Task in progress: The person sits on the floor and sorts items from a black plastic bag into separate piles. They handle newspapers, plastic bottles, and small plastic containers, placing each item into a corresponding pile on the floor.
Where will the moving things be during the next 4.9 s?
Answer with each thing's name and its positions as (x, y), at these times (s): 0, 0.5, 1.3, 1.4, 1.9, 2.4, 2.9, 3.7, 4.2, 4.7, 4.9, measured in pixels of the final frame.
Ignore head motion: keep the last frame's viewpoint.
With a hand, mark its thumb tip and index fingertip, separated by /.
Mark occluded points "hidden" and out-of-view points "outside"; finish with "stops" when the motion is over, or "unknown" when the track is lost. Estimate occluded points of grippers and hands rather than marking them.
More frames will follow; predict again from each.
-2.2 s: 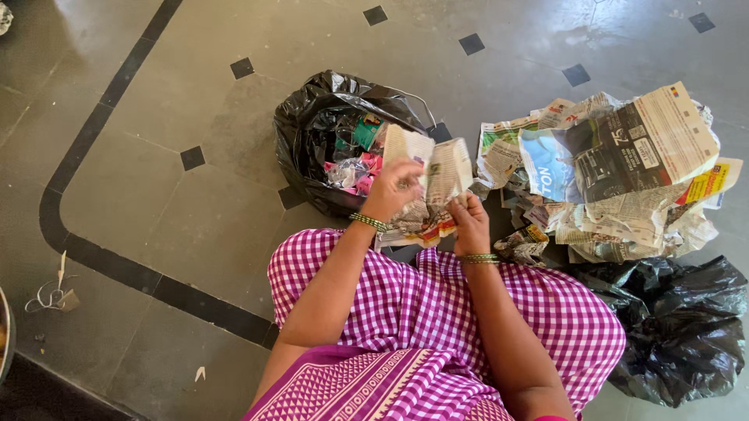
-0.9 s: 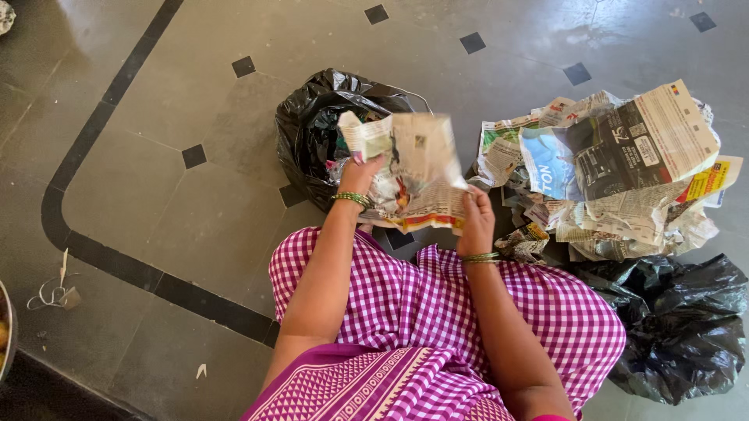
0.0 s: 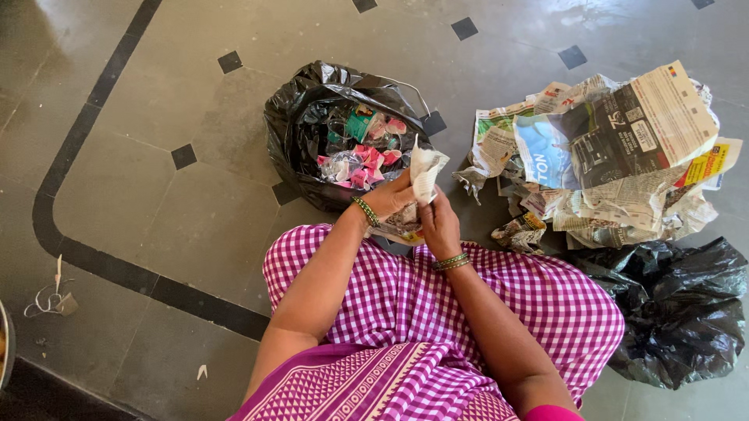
newspaper sheet with yellow and red strip: (415, 193) (421, 183) (400, 169) (400, 169) (385, 175) (440, 144) (477, 149) (474, 143) (481, 144) stops
left hand: (423, 191)/(430, 166) (435, 201)/(429, 167) (398, 164)/(396, 153) (399, 164)/(395, 152) (393, 166)/(385, 153) (363, 145)/(345, 139) (369, 148)/(362, 139) (265, 137)/(267, 128) (320, 145)/(319, 137) (320, 172)/(319, 161) (314, 169)/(318, 158)
right hand: (424, 202)/(430, 185) (421, 204)/(424, 188) (416, 208)/(426, 185) (419, 207)/(423, 190) (412, 214)/(405, 207) (447, 192)/(447, 175) (468, 178)/(484, 160) (457, 186)/(469, 169) (441, 193)/(445, 179) (435, 194)/(438, 182) (435, 195)/(438, 181)

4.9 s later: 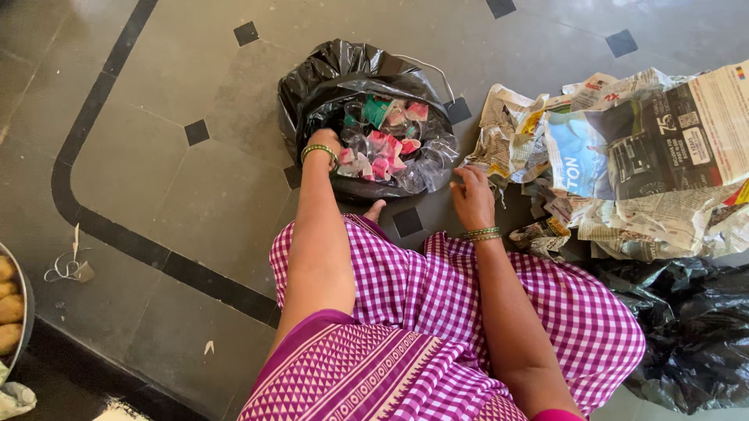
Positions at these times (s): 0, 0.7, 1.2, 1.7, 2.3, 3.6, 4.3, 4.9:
small crumpled newspaper scrap: hidden hidden hidden (319, 92) (476, 177) (455, 176) (454, 204) (451, 199)
left hand: (329, 149)/(333, 138) (326, 112)/(336, 103) (336, 117)/(335, 107) (315, 99)/(321, 105) (457, 227)/(453, 219) (448, 192)/(442, 177) (449, 219)/(453, 201) (447, 206)/(448, 191)
right hand: (453, 184)/(458, 170) (452, 182)/(457, 167) (451, 182)/(455, 166) (454, 188)/(457, 173) (479, 184)/(484, 168) (453, 197)/(467, 172) (454, 223)/(463, 200) (462, 227)/(474, 202)

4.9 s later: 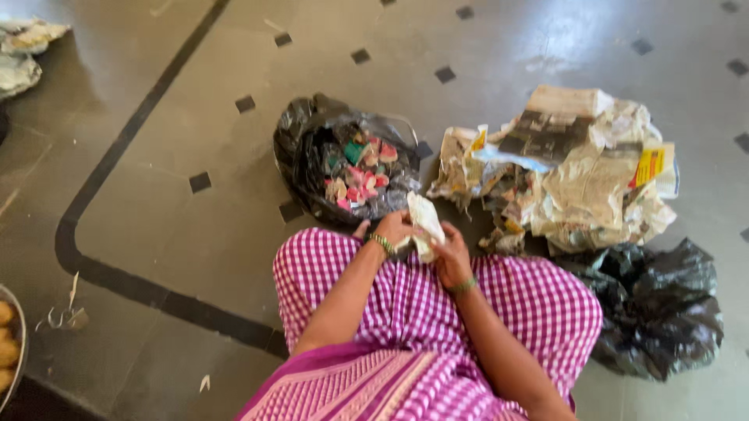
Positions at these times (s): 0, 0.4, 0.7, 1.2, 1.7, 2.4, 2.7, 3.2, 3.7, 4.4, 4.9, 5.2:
small crumpled newspaper scrap: (424, 223) (424, 221) (423, 208) (434, 188) (434, 190) (437, 201) (437, 219) (422, 219) (419, 211) (421, 216) (465, 186) (529, 121)
left hand: (421, 231)/(421, 220) (421, 223)/(421, 216) (419, 212)/(418, 207) (433, 217)/(416, 209) (418, 214)/(419, 213) (433, 228)/(432, 213) (418, 214)/(420, 207) (421, 221)/(417, 200) (415, 215)/(407, 192) (412, 208)/(401, 190) (406, 210)/(397, 197) (410, 211)/(403, 200)
right hand: (433, 243)/(442, 224) (429, 239)/(442, 222) (435, 230)/(444, 212) (437, 224)/(444, 214) (444, 220)/(449, 211) (446, 218)/(460, 204) (448, 222)/(454, 215) (452, 220)/(446, 218) (436, 224)/(444, 205) (439, 224)/(443, 211) (495, 199)/(494, 195) (537, 157)/(537, 147)

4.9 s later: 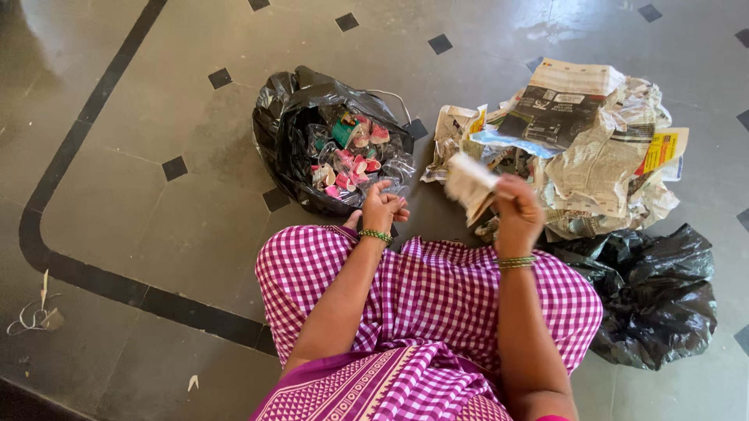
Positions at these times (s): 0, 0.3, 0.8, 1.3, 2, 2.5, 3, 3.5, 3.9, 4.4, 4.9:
small crumpled newspaper scrap: (473, 186) (548, 110) (499, 140) (513, 132) stops
large crumpled newspaper sheet: hidden hidden hidden hidden hidden hidden hidden hidden hidden (339, 162) (427, 197)
left hand: (402, 198)/(391, 183) (406, 200)/(398, 186) (409, 202)/(402, 187) (413, 202)/(409, 187) (323, 129)/(322, 123) (318, 114)/(312, 106) (324, 121)/(315, 107) (336, 134)/(328, 114) (330, 127)/(326, 121) (337, 158)/(329, 158) (418, 187)/(417, 182)
right hand: (501, 190)/(501, 187) (549, 144)/(551, 134) (484, 173)/(478, 170) (473, 171)/(470, 157) (470, 173)/(468, 158) (467, 181)/(469, 164) (471, 182)/(471, 163) (470, 186)/(471, 165) (471, 183)/(473, 169) (473, 192)/(473, 180) (448, 206)/(461, 174)

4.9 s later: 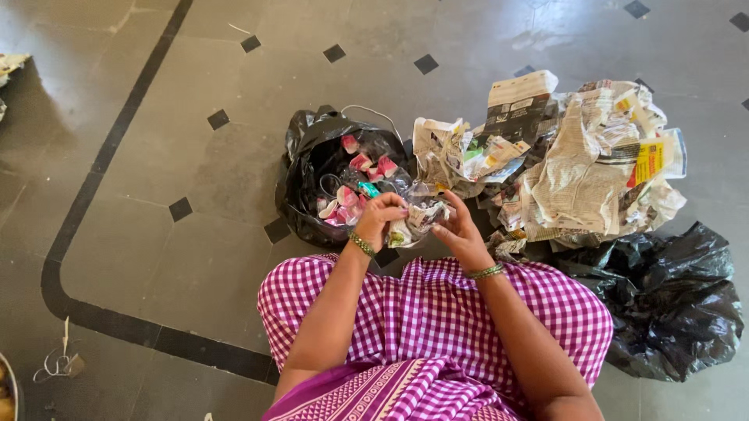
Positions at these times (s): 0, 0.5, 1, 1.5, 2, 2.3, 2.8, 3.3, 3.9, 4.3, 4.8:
large crumpled newspaper sheet: (414, 221) (423, 202) (434, 205) (416, 229) (425, 227) (431, 227) (432, 232) (425, 203) (423, 203) stops
left hand: (404, 212)/(403, 207) (395, 200)/(391, 194) (392, 206)/(389, 202) (427, 228)/(416, 201) (395, 193)/(393, 196) (394, 193)/(394, 196) (413, 220)/(400, 171) (387, 196)/(369, 166) (377, 194)/(374, 172) (368, 189)/(365, 168) (369, 189)/(369, 169)
right hand: (436, 229)/(447, 194) (461, 205)/(463, 204) (484, 201)/(485, 204) (444, 214)/(447, 201) (460, 205)/(466, 192) (476, 198)/(478, 200) (468, 200)/(472, 203) (443, 217)/(453, 199) (456, 208)/(460, 197) (456, 208)/(462, 194) (447, 215)/(457, 190)

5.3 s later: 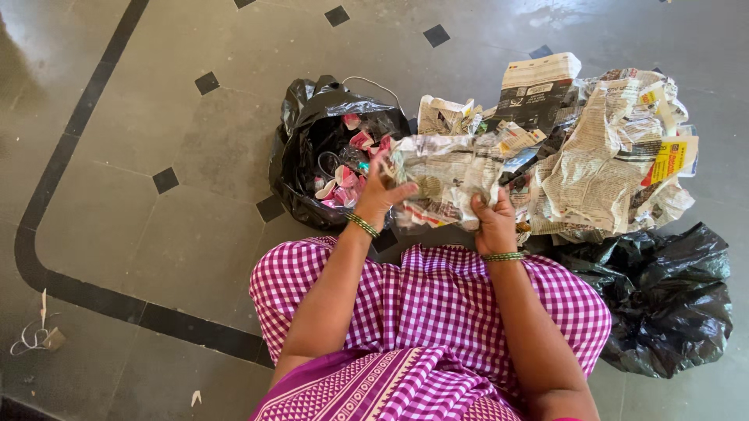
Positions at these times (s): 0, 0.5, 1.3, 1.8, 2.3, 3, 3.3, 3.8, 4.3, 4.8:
large crumpled newspaper sheet: (442, 180) (448, 192) (433, 199) (427, 223) (458, 225) (441, 219) (450, 218) (499, 176) (569, 137) (558, 145)
left hand: (412, 190)/(392, 157) (409, 192)/(406, 163) (381, 165)/(379, 161) (417, 194)/(416, 175) (433, 230)/(428, 191) (420, 183)/(417, 176) (417, 191)/(412, 169) (376, 163)/(377, 155) (355, 160)/(362, 155) (323, 150)/(328, 143)
right hand: (474, 197)/(482, 181) (486, 187)/(484, 185) (478, 190)/(480, 189) (438, 234)/(444, 197) (470, 207)/(472, 198) (474, 207)/(474, 192) (493, 199)/(491, 188) (560, 175)/(564, 176) (647, 163)/(670, 164) (554, 178)/(583, 164)

